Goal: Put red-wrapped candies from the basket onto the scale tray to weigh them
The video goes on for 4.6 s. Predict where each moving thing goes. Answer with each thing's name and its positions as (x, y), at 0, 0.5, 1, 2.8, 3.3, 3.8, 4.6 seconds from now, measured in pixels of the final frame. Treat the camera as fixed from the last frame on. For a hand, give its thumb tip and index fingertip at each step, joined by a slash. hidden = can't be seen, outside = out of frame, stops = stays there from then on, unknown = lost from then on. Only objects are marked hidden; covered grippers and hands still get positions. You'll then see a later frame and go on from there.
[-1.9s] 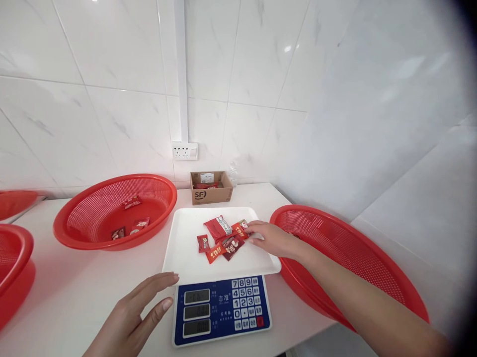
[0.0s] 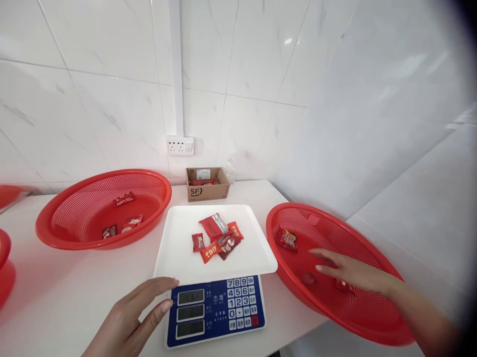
orange-red candy with yellow lettering: (235, 231) (235, 231) (235, 231) (235, 231) (235, 231) (235, 231) (239, 244)
small red candy: (198, 242) (198, 242) (198, 242) hidden (202, 238) (198, 236) (191, 234)
red packet with gold label: (345, 286) hidden hidden (325, 260) stops
left hand: (169, 301)/(176, 284) (169, 303)/(177, 286) (191, 308)/(201, 294) (206, 257)/(213, 248) (198, 245)/(204, 248) (219, 248)/(220, 233) (232, 263)/(239, 241)

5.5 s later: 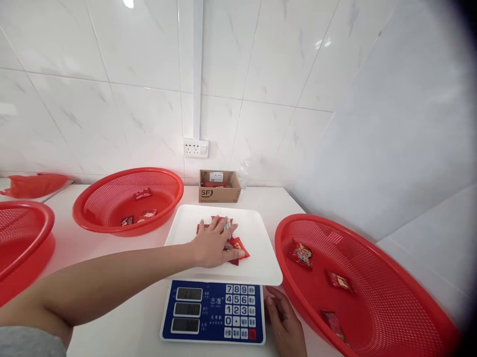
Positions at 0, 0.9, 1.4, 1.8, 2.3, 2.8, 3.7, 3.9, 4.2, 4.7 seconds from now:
large red packet with white label: (223, 224) (238, 231) (226, 236) (228, 241) (232, 239) stops
dark red candy with white print: (231, 252) hidden hidden hidden (201, 243) (201, 244) (204, 244) (205, 241) (201, 240) (216, 255)
orange-red candy with yellow lettering: hidden (204, 232) (207, 221) (208, 225) (209, 229) (204, 232) hidden hidden hidden hidden
orange-red candy with yellow lettering: (240, 248) (243, 252) (214, 255) (221, 261) (220, 255) stops
small red candy: (201, 228) (217, 223) (219, 223) (220, 222) stops
left hand: (244, 252)/(236, 224) (254, 264)/(251, 235) (219, 268)/(235, 240) (230, 258)/(229, 225) (206, 230)/(218, 227) (203, 227)/(211, 227) (208, 256)/(211, 243) (195, 250)/(211, 241) (192, 245)/(206, 237) (212, 264)/(222, 253)

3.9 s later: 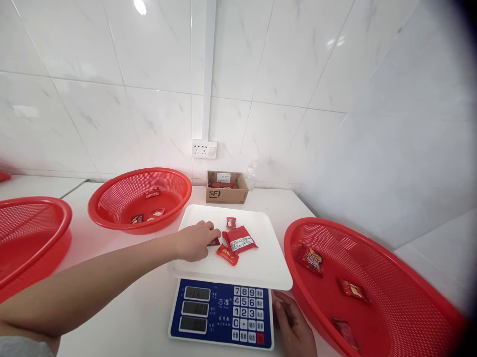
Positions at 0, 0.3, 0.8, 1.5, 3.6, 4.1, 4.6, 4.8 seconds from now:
dark red candy with white print: (213, 241) (209, 240) (224, 255) (220, 243) (218, 231) stops
orange-red candy with yellow lettering: (227, 255) (227, 255) (227, 255) (219, 259) (217, 255) stops
left hand: (204, 249)/(219, 242) (200, 245)/(214, 237) (220, 264)/(230, 254) (232, 256)/(226, 247) (180, 211)/(187, 202) (161, 234)/(166, 231) (162, 234)/(169, 233) (165, 235)/(171, 235)

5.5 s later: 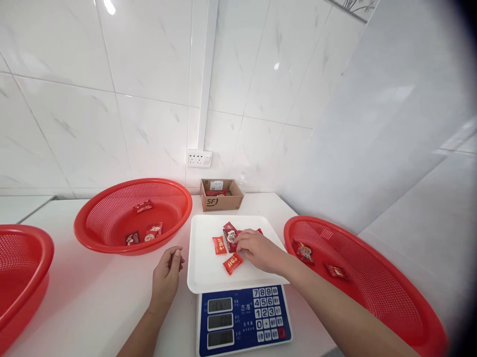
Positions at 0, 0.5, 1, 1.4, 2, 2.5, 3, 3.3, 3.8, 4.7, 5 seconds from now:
orange-red candy with yellow lettering: (219, 245) (219, 245) (232, 254) (233, 257) (234, 260) stops
orange-red candy with yellow lettering: (233, 263) (231, 265) (248, 267) (247, 270) (251, 254) stops
left hand: (180, 251)/(183, 252) (184, 252)/(186, 253) (185, 252)/(187, 253) (180, 251)/(180, 246) (163, 246)/(164, 244) (181, 251)/(185, 247) stops
right hand: (242, 249)/(234, 257) (222, 268)/(214, 246) (232, 246)/(228, 230) (234, 264)/(228, 238) (256, 256)/(248, 237) (247, 261)/(240, 249) (255, 245)/(252, 229) (255, 242)/(256, 227) (261, 235)/(248, 226) (252, 249)/(244, 242) (249, 260)/(240, 250)

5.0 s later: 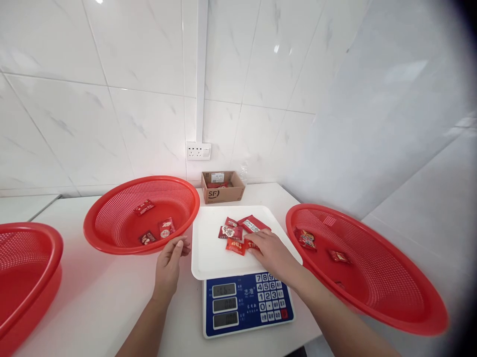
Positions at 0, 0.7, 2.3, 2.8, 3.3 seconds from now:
dark red candy with white print: (230, 232) (227, 231) (239, 272) (254, 268) (234, 238)
left hand: (182, 241)/(187, 239) (182, 241)/(187, 239) (242, 273)/(242, 283) (263, 266)/(260, 274) (242, 261)/(248, 247)
right hand: (251, 247)/(242, 239) (233, 252)/(231, 249) (249, 283)/(244, 284) (265, 269)/(264, 279) (305, 232)/(295, 228)

